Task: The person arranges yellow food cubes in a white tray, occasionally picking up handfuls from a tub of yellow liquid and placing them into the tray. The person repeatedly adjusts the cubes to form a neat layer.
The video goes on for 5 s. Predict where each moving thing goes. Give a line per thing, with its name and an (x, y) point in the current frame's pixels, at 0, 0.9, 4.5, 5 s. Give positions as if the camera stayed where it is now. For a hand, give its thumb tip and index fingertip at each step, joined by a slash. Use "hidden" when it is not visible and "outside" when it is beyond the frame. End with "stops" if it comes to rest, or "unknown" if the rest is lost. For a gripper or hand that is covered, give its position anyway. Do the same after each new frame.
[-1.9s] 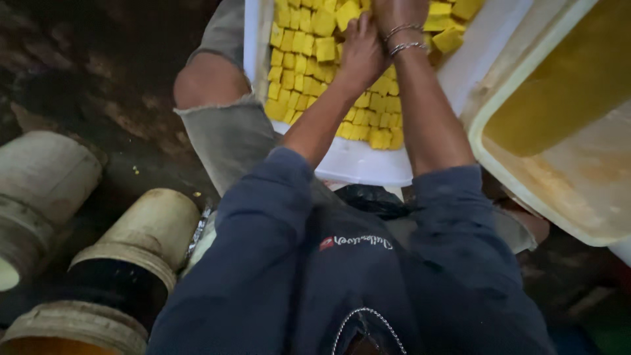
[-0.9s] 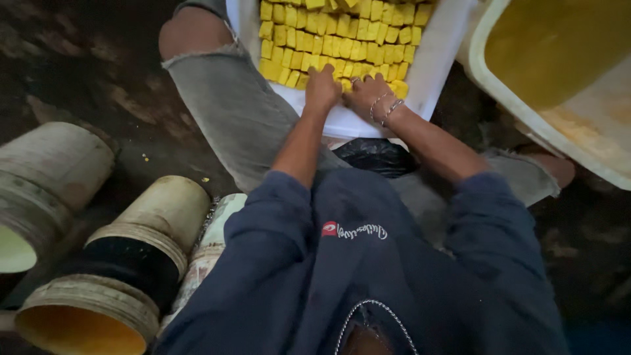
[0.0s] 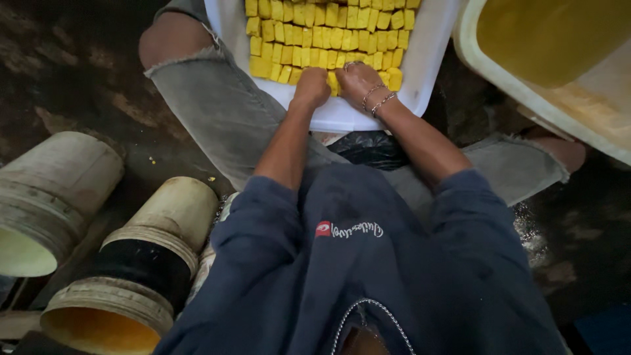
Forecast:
white plastic tray: (333, 37) (346, 4) hidden (346, 9)
left hand: (323, 82)/(325, 80) outside unknown
right hand: (342, 86)/(343, 76) outside (266, 65)/(260, 58) (273, 73)/(267, 63)

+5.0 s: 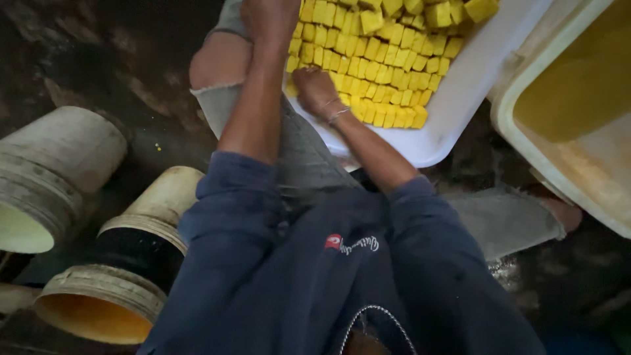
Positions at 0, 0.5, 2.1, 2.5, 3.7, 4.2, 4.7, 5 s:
left hand: outside outside outside outside outside outside outside/(287, 5) outside/(288, 7)
right hand: (301, 94)/(297, 82) (380, 47)/(397, 40) (293, 102)/(288, 95) (362, 35)/(359, 30) unknown

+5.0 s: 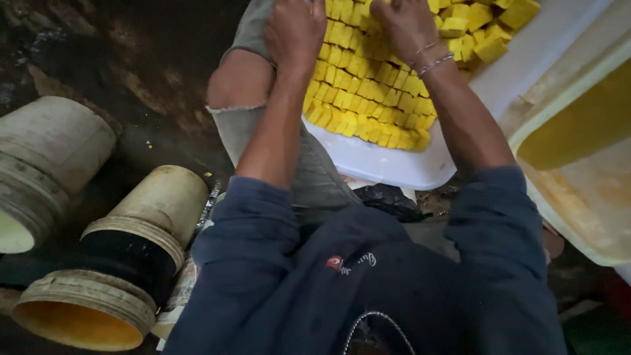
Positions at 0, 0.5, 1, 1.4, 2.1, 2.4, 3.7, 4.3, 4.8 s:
white plastic tray: (406, 74) (408, 80) (397, 87) (407, 55) stops
handful of yellow cubes: hidden hidden hidden hidden hidden hidden (473, 29) (453, 63) (448, 65)
left hand: outside/(304, 11) (317, 9)/(304, 17) (338, 32)/(335, 14) (404, 117)/(410, 109) (404, 118)/(405, 106) (427, 59)/(441, 37) (426, 45)/(437, 36) (425, 57)/(431, 49) (415, 51)/(422, 42)

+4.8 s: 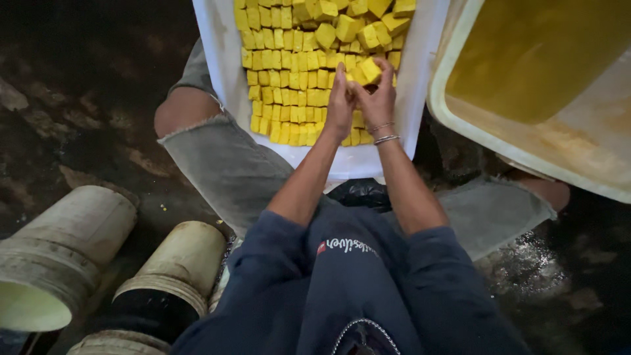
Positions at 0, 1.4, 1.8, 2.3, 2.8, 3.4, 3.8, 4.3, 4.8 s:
handful of yellow cubes: hidden (370, 45) (339, 91) (310, 114) (314, 118) hidden hidden hidden hidden
yellow food cube: hidden hidden hidden hidden hidden (348, 42) (351, 43) (354, 21) (282, 116)
left hand: (340, 68)/(349, 59) (329, 73)/(322, 66) (335, 44)/(320, 23) (304, 108)/(303, 105) (305, 120)/(305, 116) (324, 34)/(314, 11) (326, 15)/(314, 6) (318, 9)/(315, 17) (292, 26)/(301, 32)
right hand: (352, 80)/(376, 58) (364, 56)/(381, 37) (338, 95)/(343, 78) (310, 115)/(312, 104) (323, 120)/(314, 118) (344, 52)/(343, 35) (348, 53)/(355, 41) (350, 23)/(362, 5) (291, 123)/(283, 114)

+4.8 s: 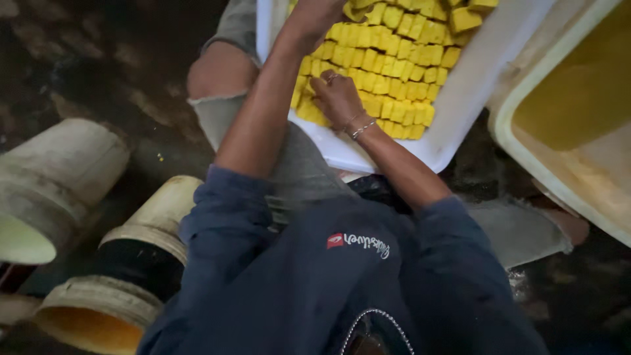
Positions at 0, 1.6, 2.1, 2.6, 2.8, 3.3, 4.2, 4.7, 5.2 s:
handful of yellow cubes: hidden (429, 25) (394, 26) (379, 18) (370, 20) (292, 65) (286, 74) hidden hidden
right hand: (322, 97)/(315, 85) (419, 31)/(441, 16) (398, 41)/(413, 16) (380, 29)/(402, 1) (360, 34)/(379, 13) (298, 77)/(296, 54) (300, 70)/(295, 65) (448, 15)/outside outside

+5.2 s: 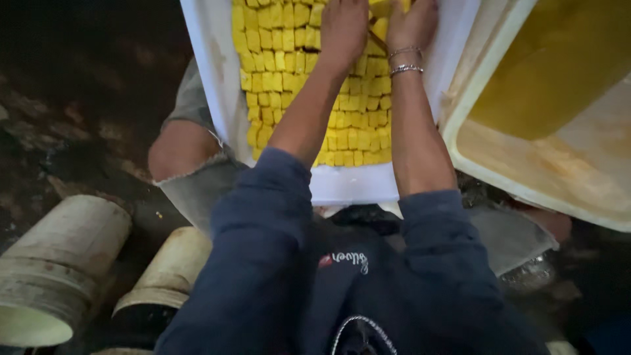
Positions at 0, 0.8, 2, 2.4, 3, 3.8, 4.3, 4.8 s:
yellow food cube: hidden hidden (332, 94) (350, 117) (362, 125) hidden hidden hidden
handful of yellow cubes: (386, 14) (387, 22) hidden (368, 123) (369, 127) hidden hidden hidden
yellow food cube: hidden hidden hidden hidden hidden hidden (338, 60) (314, 108)
left hand: (360, 12)/(360, 1) (373, 30)/(372, 22) (338, 98)/(328, 82) (362, 131)/(360, 122) (357, 130)/(362, 122) unknown

